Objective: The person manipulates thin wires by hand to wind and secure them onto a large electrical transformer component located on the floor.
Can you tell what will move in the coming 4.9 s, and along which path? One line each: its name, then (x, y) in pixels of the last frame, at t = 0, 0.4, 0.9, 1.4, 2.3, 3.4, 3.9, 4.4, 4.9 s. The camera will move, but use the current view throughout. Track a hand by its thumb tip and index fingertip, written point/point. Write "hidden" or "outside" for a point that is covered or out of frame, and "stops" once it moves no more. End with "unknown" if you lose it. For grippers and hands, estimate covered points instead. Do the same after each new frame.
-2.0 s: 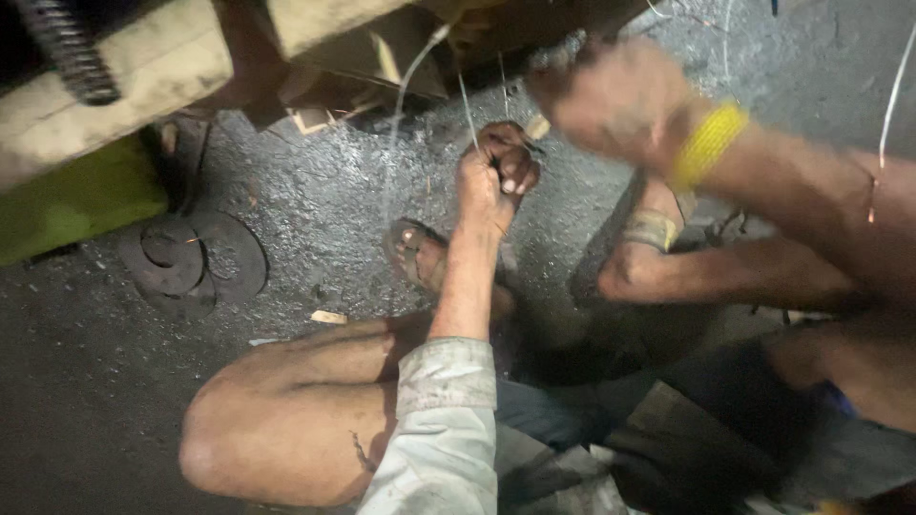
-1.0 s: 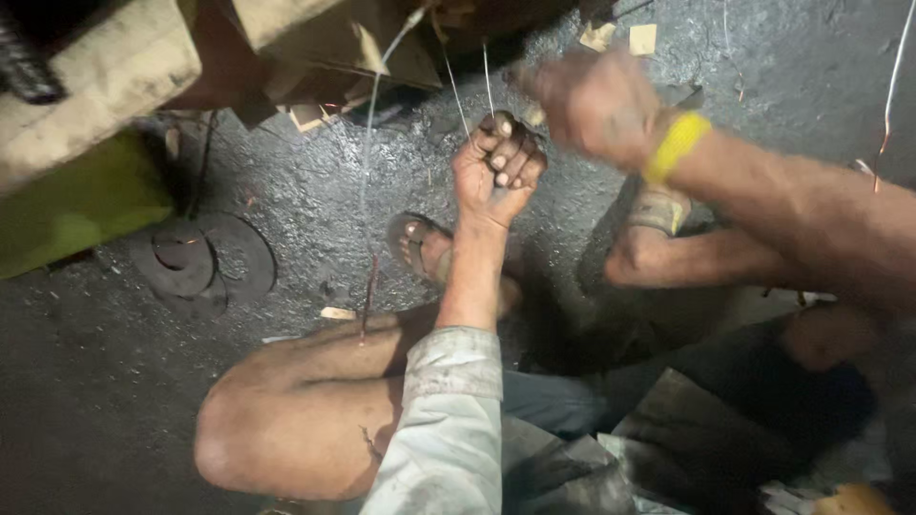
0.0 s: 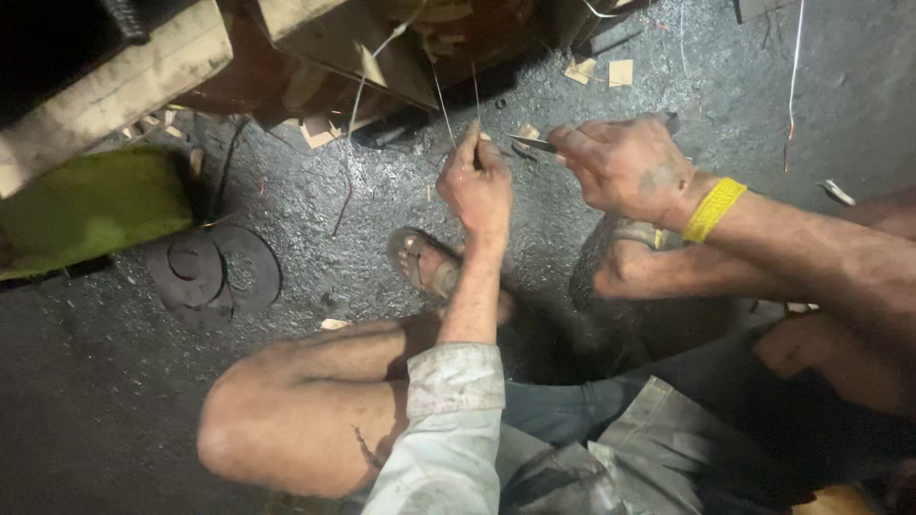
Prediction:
left hand: (487, 146)/(475, 123) (485, 147)/(490, 140) (488, 153)/(497, 144) (486, 156)/(492, 149) (499, 155)/(503, 145) (486, 146)/(494, 138) stops
right hand: (567, 157)/(552, 131) (552, 113)/(515, 91) (537, 104)/(556, 109) (540, 134)/(503, 119) (550, 154)/(532, 135) (536, 136)/(543, 121) (554, 93)/(572, 101) (542, 140)/(506, 120) (535, 123)/(492, 97)

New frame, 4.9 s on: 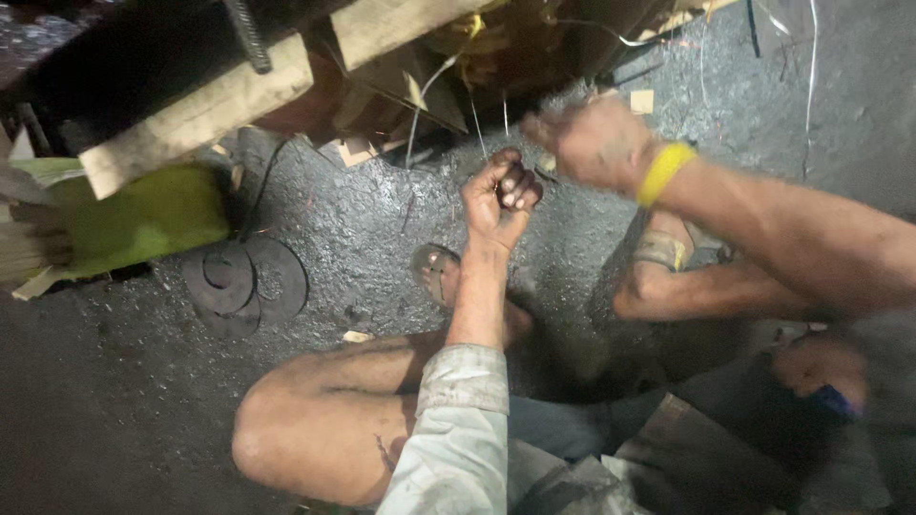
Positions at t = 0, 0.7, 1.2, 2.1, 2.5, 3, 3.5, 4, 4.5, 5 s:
thin metal scraping blade: hidden (557, 183) (547, 172) (531, 154) (548, 179) (571, 213) (566, 188) hidden hidden hidden
left hand: (503, 165)/(513, 158) (503, 154)/(494, 133) (505, 150)/(515, 141) (510, 157)/(518, 148) (508, 162)/(518, 156) (521, 164)/(495, 150) (515, 154)/(525, 142) (511, 154)/(528, 142) (516, 159)/(527, 150) (524, 155)/(532, 151)
right hand: (557, 139)/(519, 113) (603, 201)/(577, 180) (566, 126)/(527, 109) (561, 147)/(536, 136) (576, 114)/(552, 100) (629, 278)/(596, 206) (614, 215)/(571, 188) (566, 104)/(557, 96) (565, 151)/(542, 130) (570, 87)/(541, 71)

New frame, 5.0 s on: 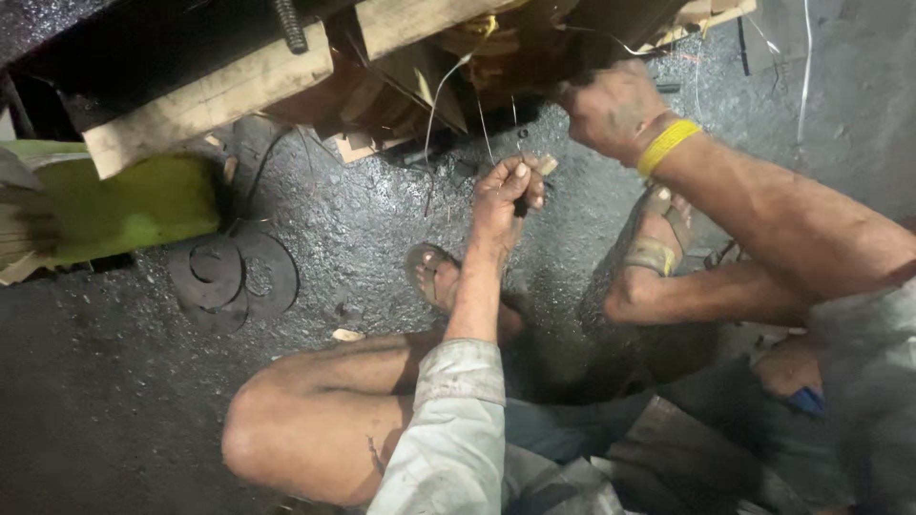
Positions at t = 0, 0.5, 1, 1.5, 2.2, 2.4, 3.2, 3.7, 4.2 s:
thin metal scraping blade: hidden (556, 203) (530, 124) hidden hidden hidden (544, 107) (568, 177) (556, 152)
left hand: (526, 167)/(534, 164) (521, 166)/(507, 148) (514, 161)/(527, 155) (517, 164)/(532, 154) (536, 170)/(533, 152) (524, 168)/(527, 145) (524, 173)/(533, 162) (503, 160)/(487, 139) (515, 153)/(524, 144)
right hand: (575, 105)/(548, 87) (600, 219)/(572, 196) (578, 141)/(547, 110) (565, 181)/(583, 174) (564, 170)/(572, 162) (566, 167)/(578, 155) (570, 129)/(568, 124) (607, 196)/(582, 173) (590, 164)/(577, 152)

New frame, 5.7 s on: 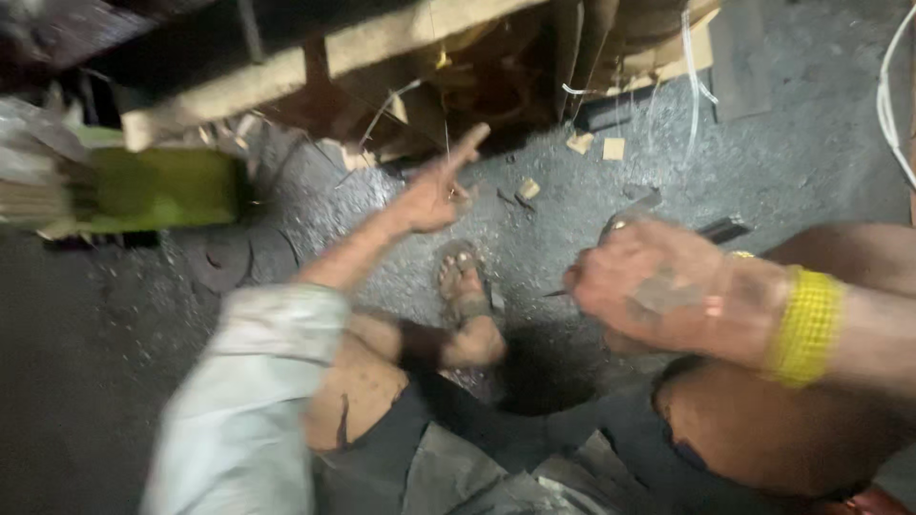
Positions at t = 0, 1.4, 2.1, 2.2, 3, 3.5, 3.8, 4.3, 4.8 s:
thin metal scraping blade: (558, 293) (581, 143) (584, 164) (584, 170) (588, 142) (586, 137) (584, 174) hidden hidden
short thin coil lead wire: hidden (551, 156) (568, 186) (569, 187) (563, 182) (559, 179) (546, 177) stops
left hand: (464, 196)/(478, 127) (552, 183)/(560, 175) (565, 229)/(579, 217) (567, 227)/(581, 217) (568, 215)/(580, 213) (563, 222)/(572, 217) (550, 223)/(549, 208) (553, 209)/(565, 203) (551, 217)/(560, 208)
right hand: (630, 302)/(624, 291) (614, 161)/(592, 137) (626, 189)/(595, 161) (621, 200)/(593, 171) (628, 175)/(601, 157) (620, 183)/(597, 159) (619, 202)/(593, 179) (605, 177)/(587, 166) (608, 192)/(577, 165)

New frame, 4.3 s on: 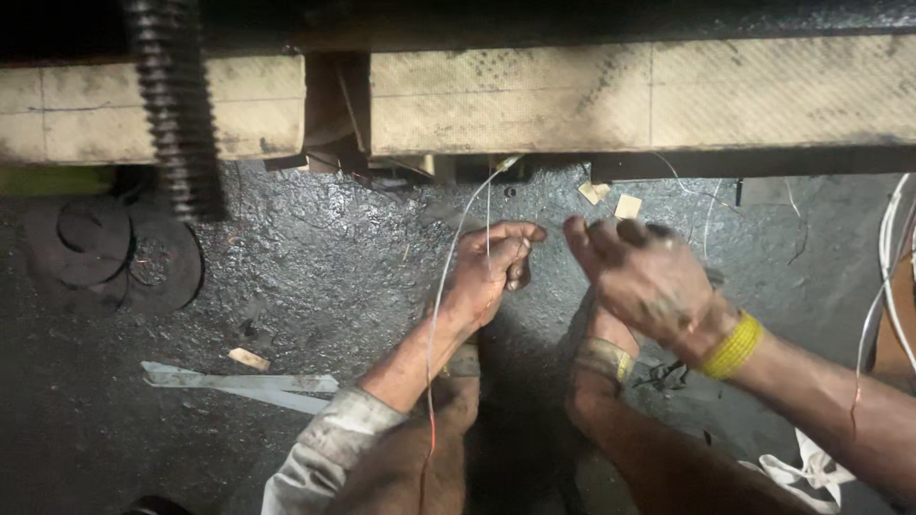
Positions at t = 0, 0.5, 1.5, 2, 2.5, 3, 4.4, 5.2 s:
thin metal scraping blade: hidden hidden (568, 215) (562, 179) hidden hidden hidden hidden
left hand: (525, 243)/(541, 240) (521, 254)/(534, 243) (524, 260)/(509, 223) (519, 243)/(529, 241) (509, 250)/(513, 243) (516, 248)/(523, 244) (510, 230)/(523, 220) (513, 250)/(526, 244)
right hand: (596, 231)/(580, 210) (592, 243)/(568, 201) (591, 242)/(586, 212) (595, 214)/(572, 180) (585, 242)/(547, 199) (563, 259)/(542, 218) (591, 220)/(570, 184) (590, 252)/(562, 204)

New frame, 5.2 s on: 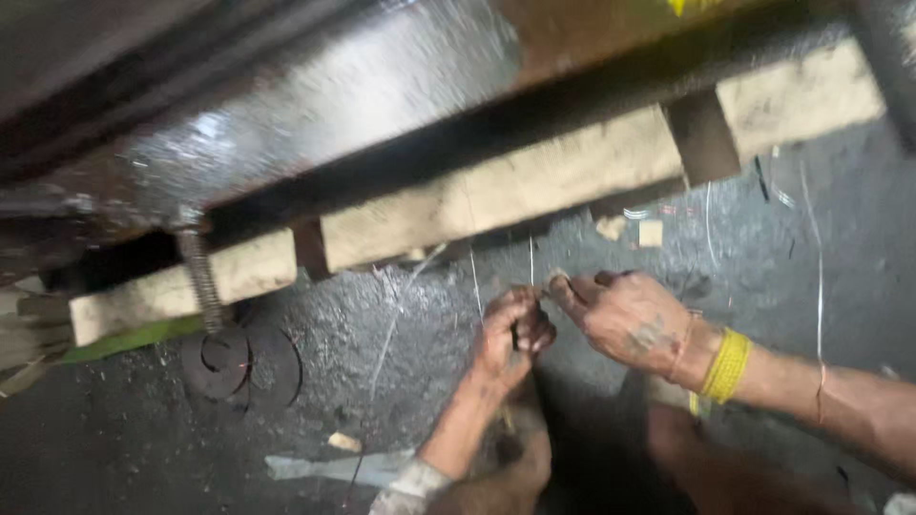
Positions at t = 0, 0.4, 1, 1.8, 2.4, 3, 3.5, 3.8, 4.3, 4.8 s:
thin metal scraping blade: hidden hidden (553, 254) hidden hidden (545, 287) hidden hidden hidden (548, 275)
short thin coil lead wire: (531, 260) (531, 256) (517, 250) (523, 252) (526, 252) (520, 255) (530, 241) (521, 252) (521, 254) (503, 251)
left hand: (525, 299)/(535, 293) (531, 299)/(540, 291) (524, 297)/(532, 293) (522, 295)/(531, 290) (522, 300)/(534, 291) (525, 297)/(533, 294) (523, 281)/(533, 272) (518, 293)/(526, 286) (517, 298)/(525, 294) (502, 293)/(495, 275)
right hand: (588, 292)/(550, 254) (597, 275)/(565, 238) (590, 281)/(549, 252) (583, 264)/(557, 232) (577, 278)/(574, 270) (595, 302)/(557, 279) (587, 246)/(560, 220) (575, 269)/(544, 235) (573, 283)/(544, 255) (598, 289)/(560, 257)

